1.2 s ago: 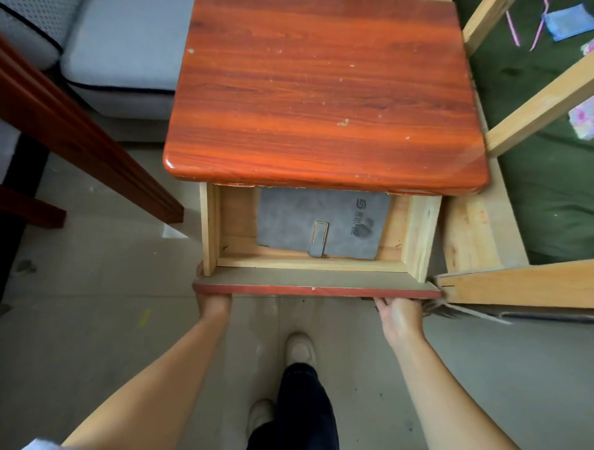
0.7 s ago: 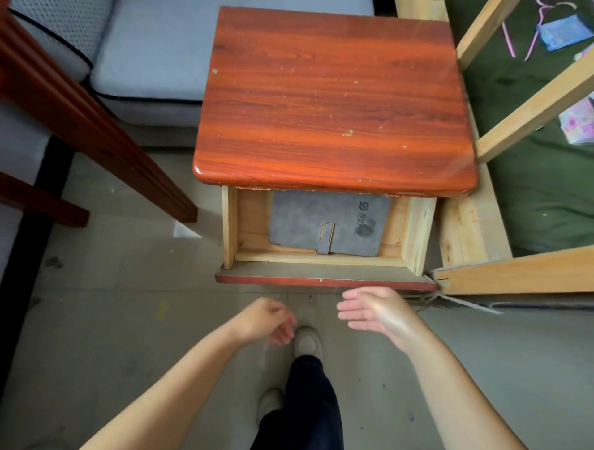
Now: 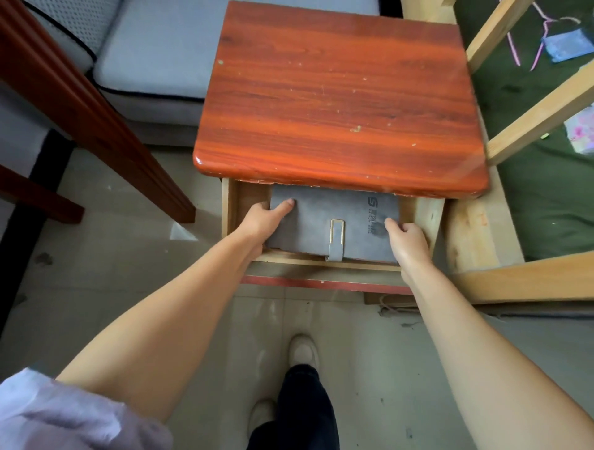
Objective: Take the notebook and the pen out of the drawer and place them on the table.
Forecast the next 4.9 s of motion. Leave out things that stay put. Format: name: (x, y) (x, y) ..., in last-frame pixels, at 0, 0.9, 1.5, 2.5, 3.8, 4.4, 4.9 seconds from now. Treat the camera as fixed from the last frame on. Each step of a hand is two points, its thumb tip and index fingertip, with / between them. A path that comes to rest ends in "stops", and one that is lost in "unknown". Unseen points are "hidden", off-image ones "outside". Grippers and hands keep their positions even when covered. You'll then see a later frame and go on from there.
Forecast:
wooden drawer with red front: (329, 241) (329, 241) (329, 241) (326, 240) (338, 191) hidden hidden
gray ring-binder notebook: (334, 221) (306, 318) (220, 279) (268, 318) (274, 231) outside hidden
slim black and gray pen: hidden hidden (335, 253) (385, 312) (404, 227) outside hidden
left hand: (291, 196)/(283, 206) (277, 283)/(291, 293) (184, 295)/(203, 295) (260, 318)/(273, 305) (271, 237)/(277, 223) unknown
right hand: (388, 218)/(386, 233) (342, 225)/(350, 243) (348, 254)/(343, 246) (364, 305)/(361, 290) (379, 224)/(371, 205) outside unknown

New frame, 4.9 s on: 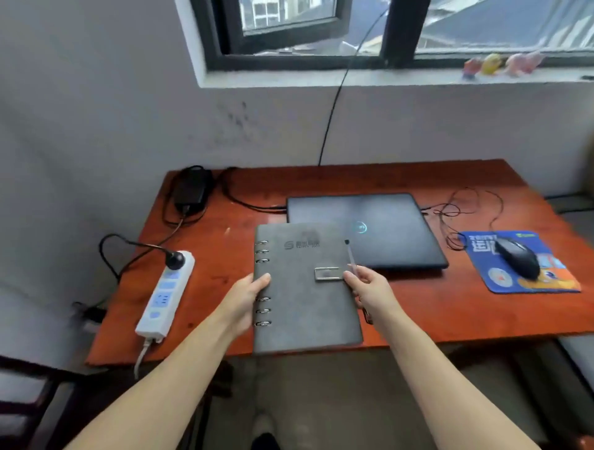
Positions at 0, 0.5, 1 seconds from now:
gray ring-binder notebook: (305, 287) (247, 282) (246, 282)
slim black and gray pen: (357, 281) (283, 267) (278, 250)
left hand: (272, 279)/(283, 276) (218, 280)/(223, 274) (221, 277)/(214, 271)
right hand: (345, 275)/(339, 271) (278, 273)/(281, 268) (277, 249)/(281, 264)

